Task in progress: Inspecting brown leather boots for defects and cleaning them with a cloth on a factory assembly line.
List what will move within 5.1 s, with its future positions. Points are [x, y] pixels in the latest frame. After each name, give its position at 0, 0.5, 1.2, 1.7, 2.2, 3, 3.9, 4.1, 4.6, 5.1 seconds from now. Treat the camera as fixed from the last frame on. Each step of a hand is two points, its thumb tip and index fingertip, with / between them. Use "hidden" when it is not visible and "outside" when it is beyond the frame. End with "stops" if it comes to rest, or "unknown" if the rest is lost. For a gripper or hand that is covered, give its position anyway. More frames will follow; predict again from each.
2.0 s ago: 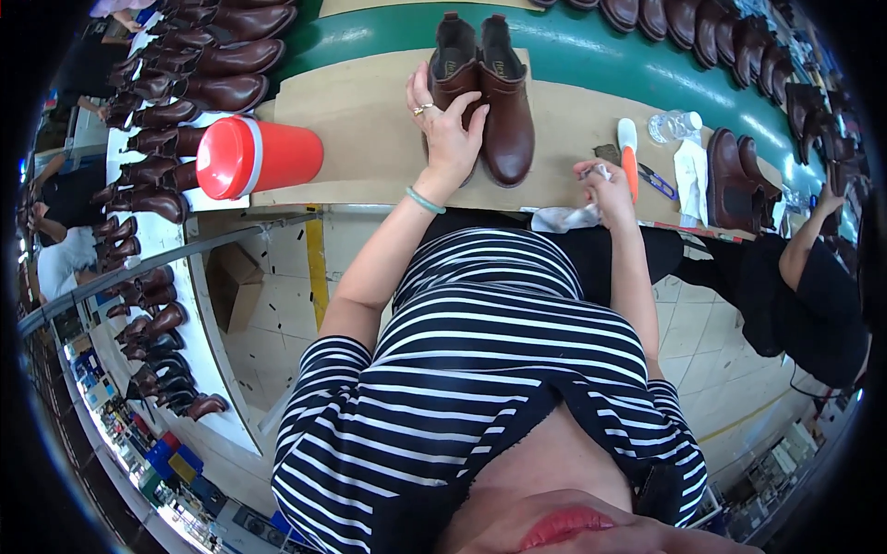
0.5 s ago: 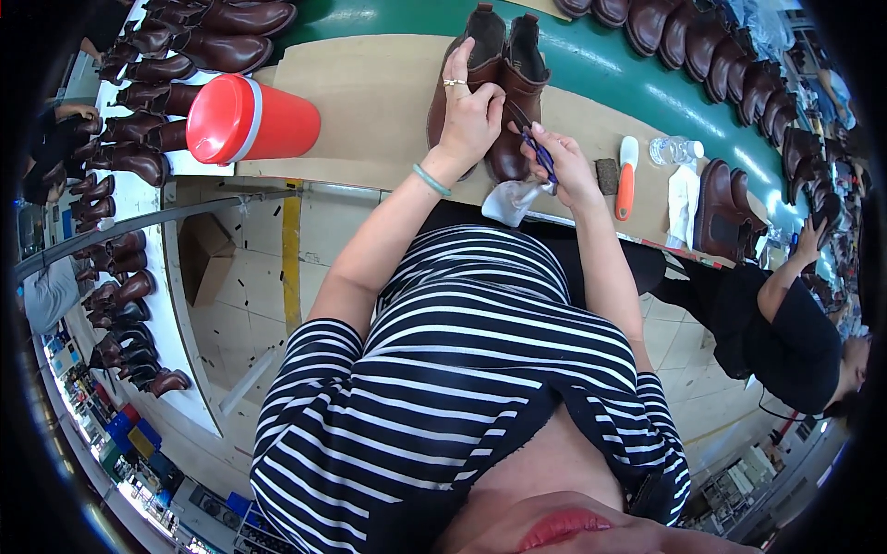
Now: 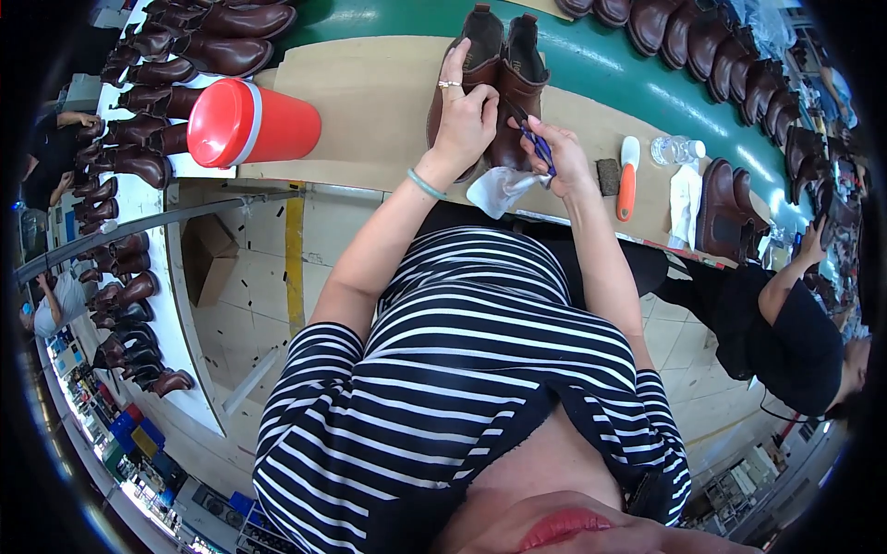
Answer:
brown leather ankle boot (first pair, A): [468, 83] [469, 80] [468, 81] [469, 80] [469, 81] [469, 81] [464, 101] stops
stained white cleaning cloth: [502, 191] [508, 199] [635, 264] [541, 221] [505, 195] [502, 193] [625, 221] [637, 222] [666, 224] [530, 111]
purple thread snips: [536, 141] [547, 152] [659, 212] [537, 156] [525, 138] [523, 140] [651, 199] [666, 200] [645, 192] [645, 192]
left hand: [495, 100]/[494, 100] [500, 95]/[499, 97] [494, 95]/[497, 97] [494, 97]/[497, 97] [497, 96]/[497, 98] [497, 95]/[496, 97] [428, 115]/[428, 116] [383, 134]/[379, 134] [349, 138]/[345, 148] [382, 94]/[386, 105]
right hand: [533, 118]/[514, 125] [549, 132]/[527, 136] [660, 197]/[646, 196] [535, 135]/[516, 137] [522, 116]/[507, 122] [519, 116]/[508, 121] [642, 180]/[637, 180] [661, 196]/[668, 197] [672, 178]/[671, 177] [502, 94]/[490, 50]

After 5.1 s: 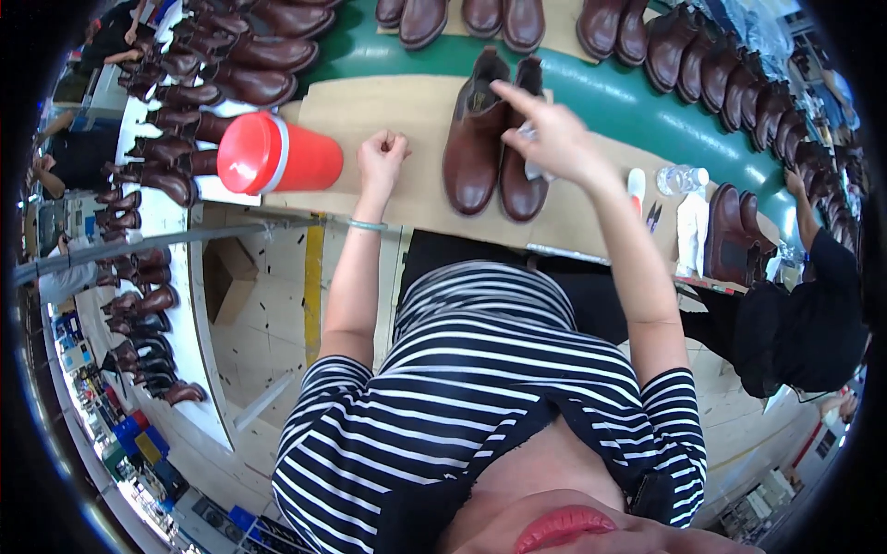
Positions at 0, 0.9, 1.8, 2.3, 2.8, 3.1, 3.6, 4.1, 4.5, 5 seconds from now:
brown leather ankle boot (first pair, A): [475, 138] [544, 104] [523, 10] [527, 21] stops
brown leather ankle boot (first pair, B): [525, 155] [611, 73] [561, 21] [567, 34] stops
brown leather ankle boot (second pair, A): [482, 15] outside [427, 7] [462, 111] [451, 134] [451, 134] [451, 134] [451, 134] [448, 124] [453, 115]
brown leather ankle boot (second pair, B): [523, 22] outside [482, 17] [508, 133] [515, 128] [514, 125] [511, 110] [499, 91] stops
stained white cleaning cloth: [534, 152] [595, 87] outside [600, 178] [572, 140] [529, 82] [537, 98] [555, 88] [508, 67] [571, 67]
left hand: [399, 136]/[402, 146] [521, 1]/outside [454, 41]/[432, 25] [501, 141]/[479, 130] [490, 75]/[475, 39] [501, 72]/[497, 68] [503, 74]/[500, 69] [470, 67]/[457, 40] [466, 64]/[467, 58] [432, 50]/[435, 43]
right hand: [508, 137]/[496, 95] [576, 78]/[586, 82] [553, 1]/outside [592, 143]/[589, 122] [572, 106]/[571, 102] [507, 55]/[513, 56] [515, 66]/[521, 63] [541, 60]/[545, 58] [479, 51]/[489, 53] [555, 48]/[555, 50]

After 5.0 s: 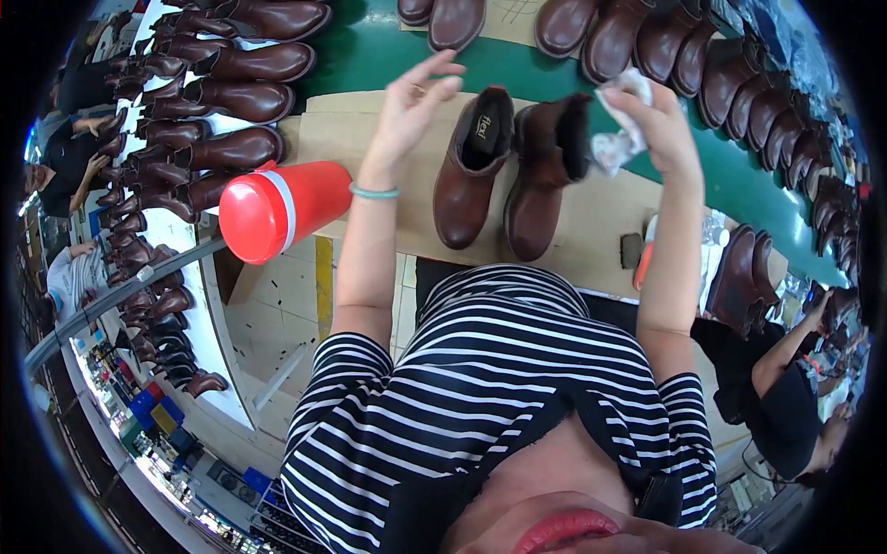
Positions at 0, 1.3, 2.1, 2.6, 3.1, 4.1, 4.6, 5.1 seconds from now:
brown leather ankle boot (second pair, A): [471, 169] [471, 169] [471, 169] [471, 169] [471, 169] [480, 179] [483, 191] [480, 196]
brown leather ankle boot (second pair, B): [543, 173] [577, 232] [580, 229] [574, 220] [565, 209] [539, 204] stops
stained white cleaning cloth: [621, 122] [630, 266] [618, 253] [618, 251] [609, 236] [579, 180] [552, 186] [530, 196]
left hand: [458, 84]/[461, 72] [559, 239]/[537, 168] [575, 253]/[560, 183] [575, 244]/[555, 171] [572, 217]/[546, 141] [478, 143]/[457, 111] [486, 172]/[446, 116] [484, 180]/[435, 119]
right hand: [607, 95]/[605, 93] [622, 241]/[618, 230] [594, 246]/[602, 239] [592, 245]/[601, 240] [593, 229]/[601, 222] [544, 155]/[544, 147] [503, 165]/[503, 153] [499, 167]/[502, 161]

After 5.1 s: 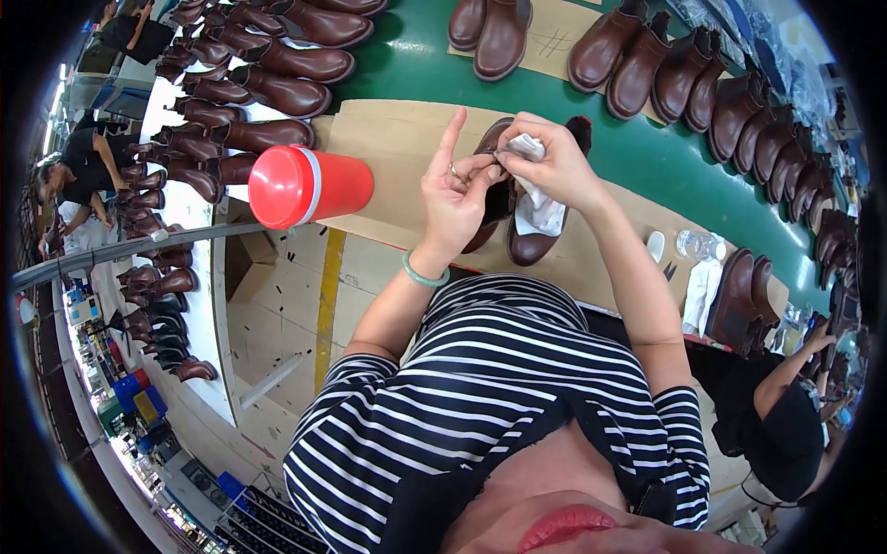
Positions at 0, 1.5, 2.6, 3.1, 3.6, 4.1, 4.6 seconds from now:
brown leather ankle boot (second pair, A): [489, 187] [456, 151] [453, 147] [453, 149] [477, 168] [509, 182] [481, 169]
brown leather ankle boot (second pair, B): [542, 205] [537, 180] [547, 177] [607, 198] [604, 197] [583, 196] [567, 186]
stained white cleaning cloth: [534, 187] [550, 289] [547, 282] [578, 306] [575, 305] [560, 300] [571, 301]
left hand: [493, 169]/[456, 113] [470, 230]/[439, 187] [464, 228]/[448, 187] [469, 226]/[454, 192] [492, 245]/[490, 223] [530, 262]/[529, 233] [446, 239]/[448, 200]
right hand: [508, 159]/[510, 155] [540, 261]/[537, 250] [541, 246]/[541, 250] [609, 265]/[583, 255] [598, 268]/[575, 256] [570, 267]/[555, 255] [572, 259]/[591, 239]

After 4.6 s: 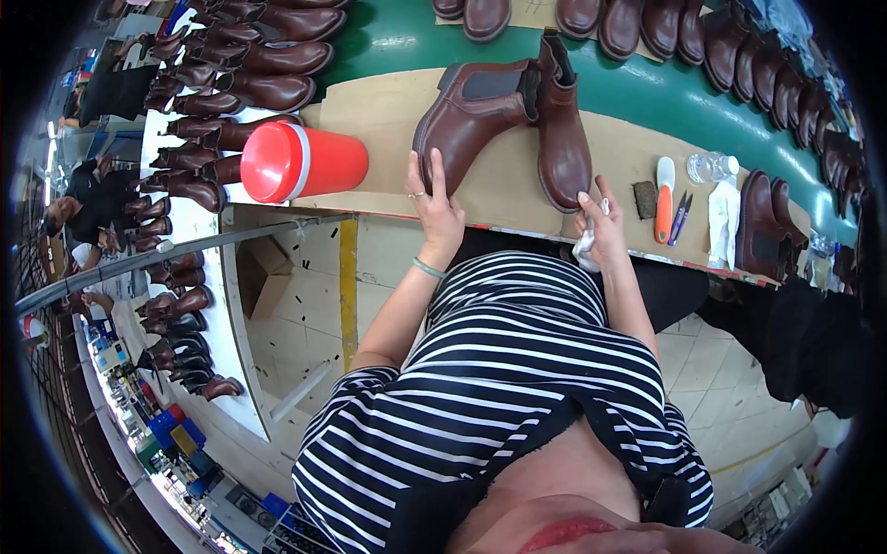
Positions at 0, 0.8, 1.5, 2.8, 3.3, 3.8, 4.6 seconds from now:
brown leather ankle boot (second pair, A): [468, 118] [450, 126] [448, 124] [489, 134] [478, 145] [477, 157] [480, 143]
brown leather ankle boot (second pair, B): [561, 127] [558, 139] [543, 128] [546, 138] [557, 155] [546, 156] [530, 131]
brown leather ankle boot (third pair, B): [486, 18] [486, 18] [486, 18] [486, 18] [486, 18] [486, 18] outside
stained white cleaning cloth: [589, 244] [590, 241] [594, 240] [618, 174] [601, 236] [606, 189] [565, 162]
left hand: [446, 196]/[440, 151] [429, 197]/[384, 172] [446, 195]/[412, 167] [485, 172]/[442, 128] [475, 191]/[456, 192] [488, 211]/[473, 200] outside
right hand: [581, 197]/[598, 178] [576, 210]/[589, 189] [545, 205]/[578, 188] [587, 164]/[586, 139] [581, 229]/[578, 213] [565, 229]/[558, 209] [488, 173]/[494, 158]

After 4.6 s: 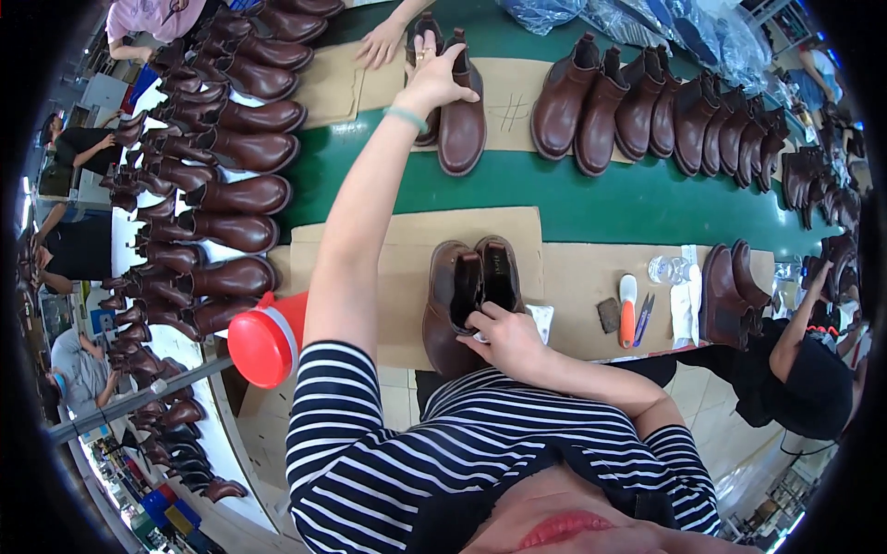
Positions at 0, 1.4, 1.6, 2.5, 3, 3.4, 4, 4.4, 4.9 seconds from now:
brown leather ankle boot (second pair, A): [450, 305] [514, 84] stops
brown leather ankle boot (second pair, B): [498, 288] [475, 82] stops
brown leather ankle boot (third pair, A): [423, 86] [458, 263] [462, 281] [496, 304] stops
brown leather ankle boot (third pair, B): [462, 111] [501, 304] [497, 311] [532, 330] stops
stained white cleaning cloth: [532, 323] [585, 230] [634, 339] [676, 319] [704, 347] [665, 345] [634, 343] [637, 344] [644, 355]
small clear plastic bottle: [671, 270] [671, 270] [671, 270] [682, 260] [675, 290] stops
left hand: [465, 100]/[454, 53] [498, 305]/[486, 295] [503, 305]/[494, 279] [672, 273]/[696, 253] [650, 284]/[651, 249] [667, 318]/[669, 309] [634, 322]/[657, 300] [642, 323]/[646, 318] [665, 325]/[670, 325]
right hand: [462, 344]/[466, 327] [583, 194]/[573, 183] [642, 315]/[637, 291] [700, 306]/[704, 301] [737, 354]/[740, 345] [699, 349]/[703, 337] [648, 327]/[657, 312] [650, 333]/[653, 328] [673, 332]/[677, 323]

